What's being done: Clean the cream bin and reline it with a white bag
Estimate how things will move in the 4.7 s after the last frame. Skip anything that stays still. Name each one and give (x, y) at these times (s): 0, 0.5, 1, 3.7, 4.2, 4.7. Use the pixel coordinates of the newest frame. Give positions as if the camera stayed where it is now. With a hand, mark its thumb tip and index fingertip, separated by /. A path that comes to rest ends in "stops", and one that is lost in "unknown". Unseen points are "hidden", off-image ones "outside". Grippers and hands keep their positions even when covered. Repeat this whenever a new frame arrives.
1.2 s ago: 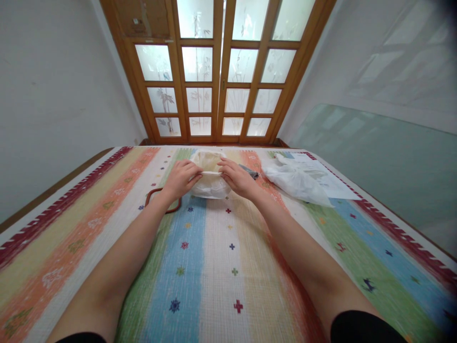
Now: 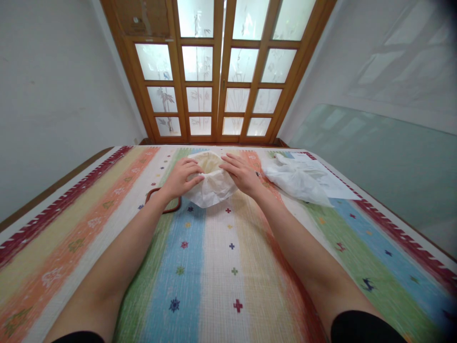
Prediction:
left hand: (204, 178)/(204, 176) (203, 179)/(202, 175) (202, 176)/(203, 173) (189, 167)/(195, 168) (195, 171)/(205, 168) (198, 176)/(193, 170)
right hand: (227, 170)/(219, 169) (216, 181)/(212, 171) (215, 182)/(212, 174) (236, 168)/(237, 155) (233, 166)/(226, 160) unknown

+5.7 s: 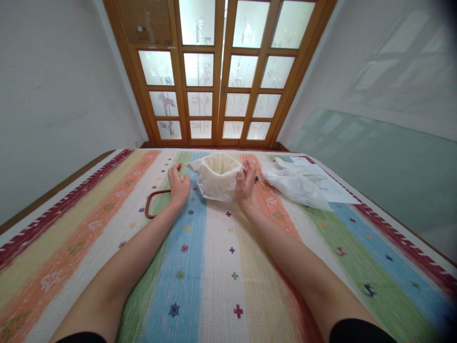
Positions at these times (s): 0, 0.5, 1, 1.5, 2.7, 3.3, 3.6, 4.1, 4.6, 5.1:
brown bin rim ring: (163, 203) (163, 203) (163, 203) (163, 203) (179, 146) (215, 161) (216, 166) stops
left hand: (188, 175)/(184, 165) (207, 173)/(206, 167) (213, 195)/(200, 175) (196, 203)/(196, 191) (167, 145)/(167, 144) (221, 174)/(220, 173) (221, 178)/(222, 178) (219, 178)/(222, 177) (209, 169)/(211, 170) (203, 168)/(209, 161)
right hand: (239, 173)/(247, 161) (240, 174)/(233, 164) (238, 172)/(236, 159) (221, 185)/(236, 160) (243, 171)/(248, 150) (232, 169)/(228, 163) (232, 175)/(228, 174) (231, 175)/(230, 175) (231, 174)/(232, 176) (232, 168)/(235, 173)

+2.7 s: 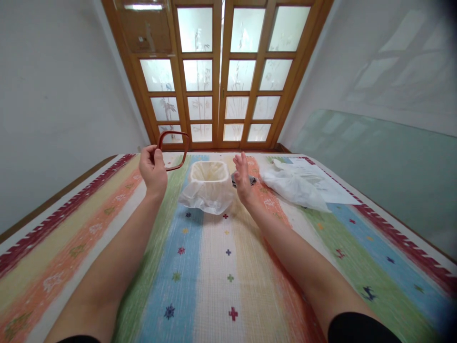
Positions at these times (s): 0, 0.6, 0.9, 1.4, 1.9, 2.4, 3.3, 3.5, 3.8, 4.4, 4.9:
brown bin rim ring: (173, 151) (208, 164) (210, 169) (211, 170) (212, 171) (212, 170) (209, 171) (208, 171) (207, 171) stops
left hand: (161, 149)/(162, 149) (214, 176)/(214, 175) (215, 181)/(216, 180) (213, 181)/(215, 180) (203, 172)/(206, 173) (199, 171)/(204, 164) (195, 170)/(201, 161) stops
right hand: (235, 174)/(241, 153) (225, 172)/(221, 166) (225, 177)/(222, 176) (224, 177)/(224, 178) (224, 177)/(226, 178) (226, 170)/(229, 175) (220, 172)/(221, 176) (221, 172)/(222, 176) (221, 172)/(220, 176) (223, 167)/(217, 163) (223, 164)/(219, 165)

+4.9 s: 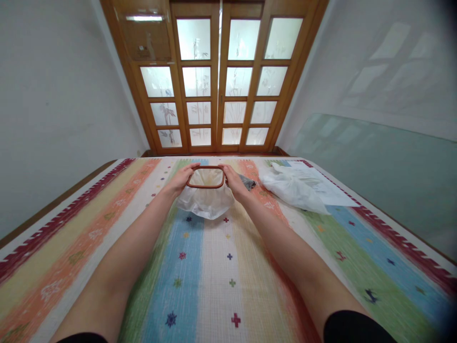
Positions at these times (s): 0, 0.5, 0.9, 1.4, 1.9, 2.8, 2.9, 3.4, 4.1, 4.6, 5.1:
white plastic bin liner: (206, 201) (208, 202) (207, 204) (207, 204) (209, 204) (209, 203) (210, 204) (213, 206) (215, 209) (216, 210) (211, 205)
left hand: (196, 175)/(202, 164) (199, 173)/(203, 164) (198, 175)/(202, 166) (197, 174)/(203, 169) (199, 173)/(205, 170) (199, 174)/(206, 171) (199, 175)/(206, 171) (210, 174)/(214, 175) (228, 191)/(217, 190) (226, 188)/(218, 190) (204, 173)/(207, 173)

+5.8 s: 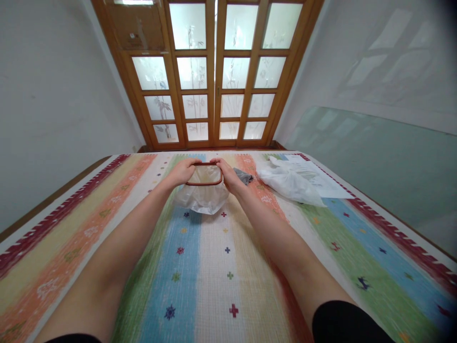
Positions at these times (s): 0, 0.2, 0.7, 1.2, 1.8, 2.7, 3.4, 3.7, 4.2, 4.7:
white plastic bin liner: (204, 198) (203, 199) (204, 200) (203, 200) (201, 201) (199, 200) (200, 207) (205, 205) stops
left hand: (194, 166)/(203, 163) (195, 164)/(202, 164) (199, 163)/(199, 167) (200, 165)/(199, 166) (200, 165)/(199, 166) (200, 164)/(201, 167) (210, 168)/(213, 170) (211, 170)/(211, 176) (212, 196)/(210, 194) (210, 194)/(209, 194)
right hand: (217, 166)/(212, 163) (215, 164)/(210, 163) (209, 163)/(210, 167) (209, 165)/(207, 167) (205, 181)/(209, 185) (207, 187)/(209, 187) (218, 191)/(218, 192) (215, 190)/(215, 191) (216, 192)/(215, 191) (214, 193)/(211, 193)

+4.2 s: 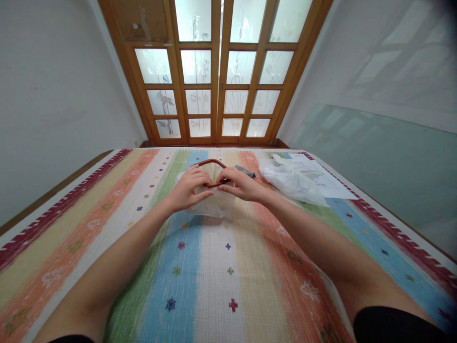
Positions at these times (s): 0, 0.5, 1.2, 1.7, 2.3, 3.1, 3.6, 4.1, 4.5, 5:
white plastic bin liner: (211, 203) (210, 202) (210, 203) (210, 202) (214, 203) (216, 204) (216, 203) (216, 204) (217, 204) (219, 198)
left hand: (214, 192)/(212, 190) (212, 190)/(211, 190) (212, 191)/(207, 193) (206, 188)/(205, 191) (200, 184)/(198, 193) (208, 187)/(202, 193) (207, 185)/(203, 191) (212, 189)/(201, 192) (213, 189)/(202, 192) (213, 198)/(208, 174)
right hand: (218, 187)/(217, 187) (216, 189)/(213, 189) (215, 189)/(215, 190) (214, 188)/(215, 190) (205, 164)/(202, 163) (208, 164)/(207, 165) (207, 166)/(206, 167) (210, 160)/(206, 162) (217, 165)/(210, 165) (228, 157)/(223, 159)

